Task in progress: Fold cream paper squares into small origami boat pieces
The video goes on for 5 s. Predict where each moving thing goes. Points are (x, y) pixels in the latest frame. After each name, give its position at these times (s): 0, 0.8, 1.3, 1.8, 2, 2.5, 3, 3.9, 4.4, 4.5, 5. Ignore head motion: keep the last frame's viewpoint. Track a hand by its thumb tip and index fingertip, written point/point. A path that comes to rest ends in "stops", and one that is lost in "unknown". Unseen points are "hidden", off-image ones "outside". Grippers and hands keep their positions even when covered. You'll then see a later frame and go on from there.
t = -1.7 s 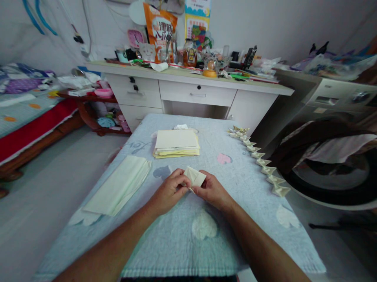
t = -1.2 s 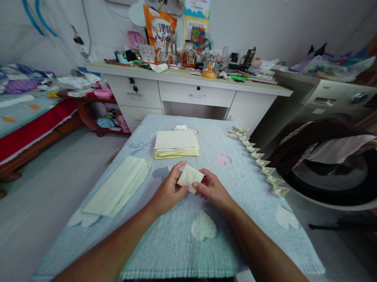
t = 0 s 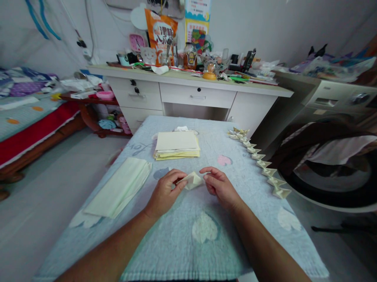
folded cream paper square: (193, 181) (189, 192) (187, 191) (185, 191) (185, 191) (188, 191) stops
left hand: (187, 181)/(189, 180) (191, 183)/(190, 175) (188, 183)/(189, 173) (186, 181)/(187, 172) (186, 181)/(187, 172) (188, 183)/(186, 183) (189, 183)/(190, 184) (190, 184)/(191, 186) stops
right hand: (203, 177)/(200, 174) (192, 187)/(196, 184) (193, 185)/(193, 187) (191, 187)/(191, 188) (190, 188)/(191, 188) (193, 182)/(193, 184) (194, 182)/(193, 184) (194, 182)/(194, 184) (194, 183)/(195, 186) (194, 182)/(195, 186) (195, 183)/(192, 184)

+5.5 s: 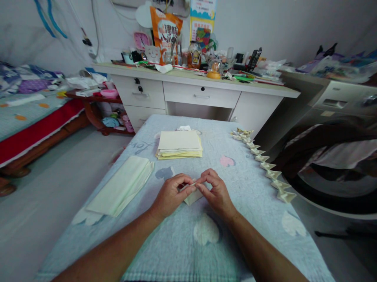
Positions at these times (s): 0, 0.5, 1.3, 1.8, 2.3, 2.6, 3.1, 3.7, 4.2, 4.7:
folded cream paper square: (193, 193) (193, 194) (193, 191) (191, 192) (191, 193) (192, 195) (194, 195) (194, 185) (188, 189) (191, 176)
left hand: (195, 186)/(194, 188) (194, 186)/(195, 189) (192, 184)/(193, 186) (192, 183)/(192, 184) (194, 184)/(192, 186) (195, 185)/(192, 187) (195, 186)/(192, 189) (188, 182)/(187, 183) (186, 179)/(185, 183) (193, 185)/(189, 175)
right hand: (197, 184)/(196, 186) (196, 184)/(197, 186) (201, 181)/(199, 183) (195, 184)/(196, 180) (194, 184)/(195, 187) (195, 183)/(196, 187) (195, 183)/(197, 187) (200, 183)/(202, 185) (195, 189)/(199, 192) (200, 179)/(204, 182)

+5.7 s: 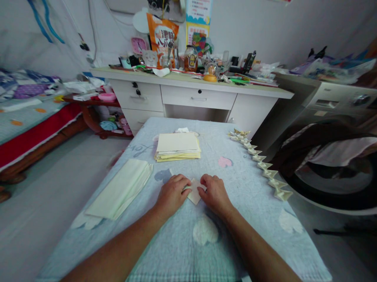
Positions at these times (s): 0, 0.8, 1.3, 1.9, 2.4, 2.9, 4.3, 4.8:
left hand: (190, 189)/(192, 187) (193, 197)/(196, 198) (196, 196)/(196, 195) (193, 197)/(200, 188) (193, 196)/(201, 190) (193, 196)/(200, 190) (194, 195)/(190, 171) (186, 186)/(184, 170)
right hand: (200, 188)/(201, 185) (198, 188)/(192, 183) (201, 194)/(192, 189) (204, 185)/(194, 183) (204, 185)/(201, 176) (202, 184)/(201, 171) (193, 193)/(199, 170) (192, 195)/(199, 170)

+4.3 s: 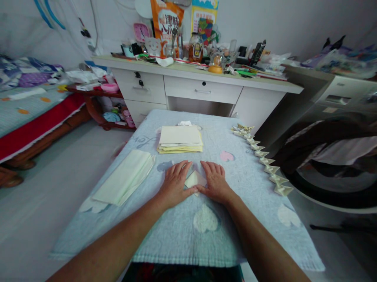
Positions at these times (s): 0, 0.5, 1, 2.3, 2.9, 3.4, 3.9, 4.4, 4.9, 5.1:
left hand: (195, 187)/(192, 163) (187, 178)/(186, 162) (184, 175)/(187, 162) (193, 182)/(199, 183) (192, 194)/(198, 185) (192, 186)/(194, 187) (192, 185)/(194, 186) (189, 185)/(189, 186) stops
right hand: (194, 185)/(201, 163) (194, 187)/(200, 163) (193, 188)/(200, 163) (204, 182)/(202, 175) (200, 191)/(197, 187) (203, 189)/(199, 182) (204, 186)/(202, 186) (205, 185)/(204, 186) (199, 189)/(196, 183) (198, 185)/(197, 186)

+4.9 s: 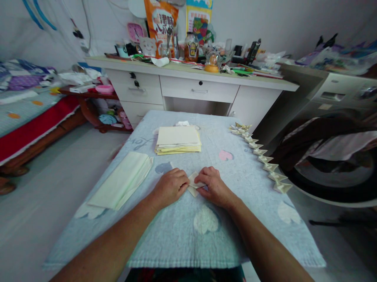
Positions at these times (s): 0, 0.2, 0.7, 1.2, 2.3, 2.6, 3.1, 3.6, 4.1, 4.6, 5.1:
left hand: (188, 185)/(188, 188) (187, 184)/(188, 186) (187, 182)/(186, 184) (187, 180)/(186, 183) (187, 179)/(185, 182) (187, 179)/(185, 182) (185, 178)/(184, 181) (189, 181)/(197, 177) (193, 189)/(200, 184) stops
right hand: (198, 189)/(195, 184) (197, 186)/(196, 186) (202, 183)/(204, 184) (203, 180)/(204, 183) (203, 178)/(206, 182) (203, 177)/(206, 182) (203, 178)/(206, 181) (203, 178)/(206, 182) (205, 179)/(207, 182) stops

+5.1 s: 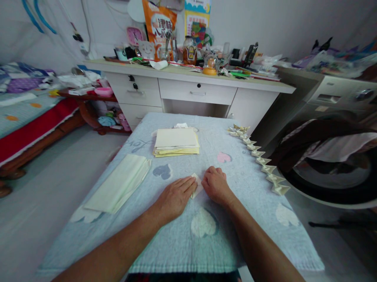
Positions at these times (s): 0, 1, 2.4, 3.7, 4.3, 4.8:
left hand: (191, 192)/(199, 185) (191, 192)/(198, 186) (186, 181)/(184, 180) (185, 181)/(182, 180) (184, 179)/(183, 179) (188, 181)/(185, 179)
right hand: (204, 179)/(204, 183) (205, 181)/(205, 173) (200, 181)/(200, 166) (193, 183)/(192, 183) (194, 182)/(194, 176) (199, 182)/(202, 168)

